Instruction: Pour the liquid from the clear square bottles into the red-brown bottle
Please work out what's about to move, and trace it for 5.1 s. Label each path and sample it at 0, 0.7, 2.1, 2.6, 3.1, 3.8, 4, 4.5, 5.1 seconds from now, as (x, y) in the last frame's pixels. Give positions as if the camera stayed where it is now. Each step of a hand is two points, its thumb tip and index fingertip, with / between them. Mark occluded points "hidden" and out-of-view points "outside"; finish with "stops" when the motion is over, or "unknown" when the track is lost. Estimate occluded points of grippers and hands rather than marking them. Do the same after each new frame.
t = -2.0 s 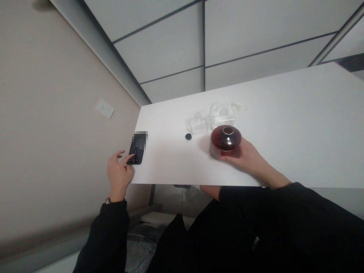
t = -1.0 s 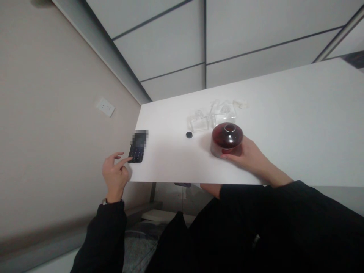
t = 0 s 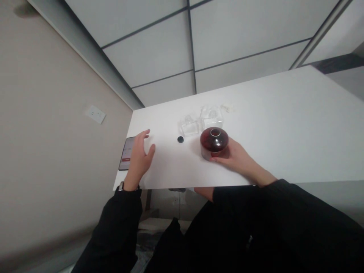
small clear square glass bottle: (189, 127) (190, 116) (197, 113) (199, 113) (201, 111) (203, 109) (204, 109) (204, 108) (206, 107)
left hand: (153, 145)/(151, 130) (189, 128)/(180, 110) (190, 128)/(198, 110) (189, 126)/(203, 111) (188, 126)/(211, 111) (190, 125)/(209, 112) (190, 125)/(211, 113) (192, 126)/(212, 116) (192, 123)/(215, 120)

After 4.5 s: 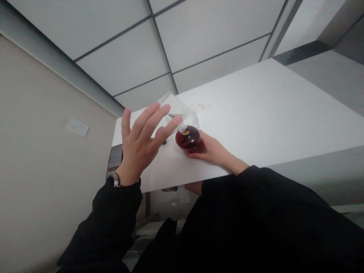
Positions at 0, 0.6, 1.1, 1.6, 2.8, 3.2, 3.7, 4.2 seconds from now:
small clear square glass bottle: (168, 113) (169, 112) (170, 112) (172, 111) (175, 112) (176, 111) stops
left hand: (162, 130)/(177, 119) (161, 128)/(180, 122) (162, 128)/(179, 122) (166, 129)/(182, 123) (164, 134)/(198, 130) (169, 134)/(199, 130) (173, 134)/(199, 130) (173, 134)/(200, 132)

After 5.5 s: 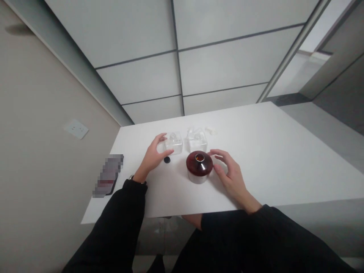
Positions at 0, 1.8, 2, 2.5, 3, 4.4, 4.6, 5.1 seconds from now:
large clear square glass bottle: (197, 140) (224, 144) (223, 146) (225, 147) (225, 146) (228, 144) stops
right hand: (213, 165)/(210, 151) (217, 154)/(231, 129) (217, 155)/(229, 132) (215, 154)/(226, 132) (217, 152)/(223, 135) (223, 153)/(223, 140) stops

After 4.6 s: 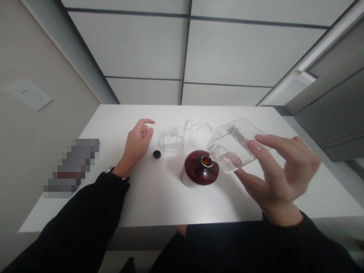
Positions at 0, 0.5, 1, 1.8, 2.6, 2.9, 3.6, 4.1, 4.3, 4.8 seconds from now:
large clear square glass bottle: (235, 146) (237, 145) (237, 144) (239, 143) (240, 143) (240, 143) (242, 143) stops
left hand: (151, 130)/(154, 125) (150, 131)/(154, 125) (151, 130)/(154, 125) (151, 131)/(155, 125) (149, 128)/(152, 129) (149, 126)/(138, 139) stops
right hand: (232, 157)/(253, 141) (234, 157)/(253, 144) (234, 158)/(254, 145) (235, 155)/(250, 147) (237, 152)/(245, 147) (239, 152)/(244, 147) (239, 156)/(238, 150) (238, 158)/(235, 152) (238, 157)/(234, 152) (237, 163)/(233, 153)

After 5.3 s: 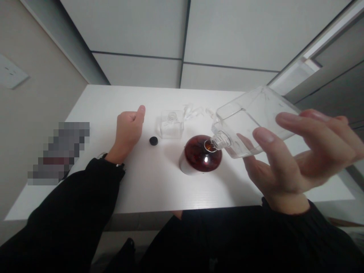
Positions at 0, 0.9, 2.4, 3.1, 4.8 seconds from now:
large clear square glass bottle: (253, 122) (254, 121) (257, 119) (261, 116) hidden
left hand: (144, 108)/(130, 125) (145, 107)/(132, 126) (145, 107)/(132, 126) (147, 106)/(132, 127) (139, 101)/(136, 121)
right hand: (246, 151)/(240, 139) (247, 147)/(238, 142) (248, 144)/(238, 147) (240, 137)/(250, 147) unknown

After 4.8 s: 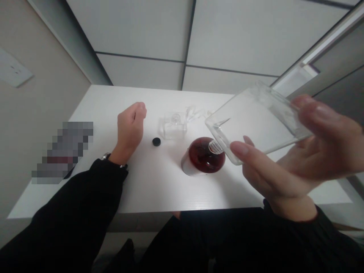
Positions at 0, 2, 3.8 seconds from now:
left hand: (144, 103)/(141, 123) (205, 115)/(225, 122) unknown

